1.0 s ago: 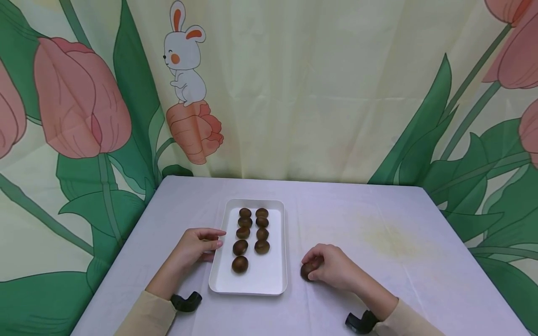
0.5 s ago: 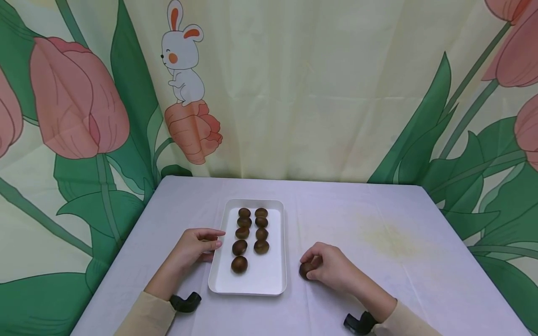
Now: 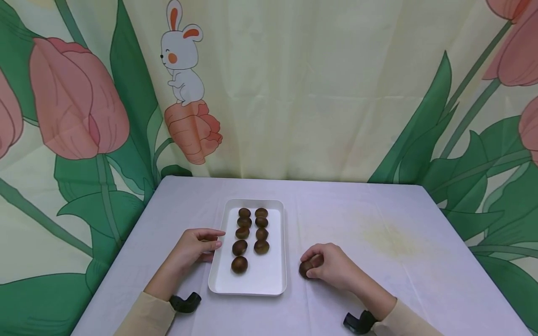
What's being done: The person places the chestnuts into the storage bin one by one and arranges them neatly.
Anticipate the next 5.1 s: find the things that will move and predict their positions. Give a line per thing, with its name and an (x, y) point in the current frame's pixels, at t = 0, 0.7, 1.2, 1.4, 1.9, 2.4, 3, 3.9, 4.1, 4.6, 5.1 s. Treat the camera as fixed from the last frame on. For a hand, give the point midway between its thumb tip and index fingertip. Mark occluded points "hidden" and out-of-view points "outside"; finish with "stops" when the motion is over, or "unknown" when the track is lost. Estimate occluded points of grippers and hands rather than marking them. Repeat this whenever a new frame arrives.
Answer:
brown chestnut: (308, 269) (301, 263) (292, 259) (287, 257) (271, 256) (262, 259) (260, 263) stops
right hand: (307, 271) (304, 264) (294, 259) (289, 259) (273, 258) (263, 261) (262, 266) (262, 266) (262, 266) (263, 263) (260, 262)

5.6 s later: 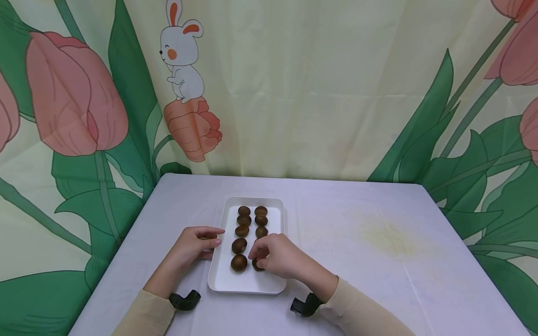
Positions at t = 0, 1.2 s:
right hand: (257, 265) (279, 238)

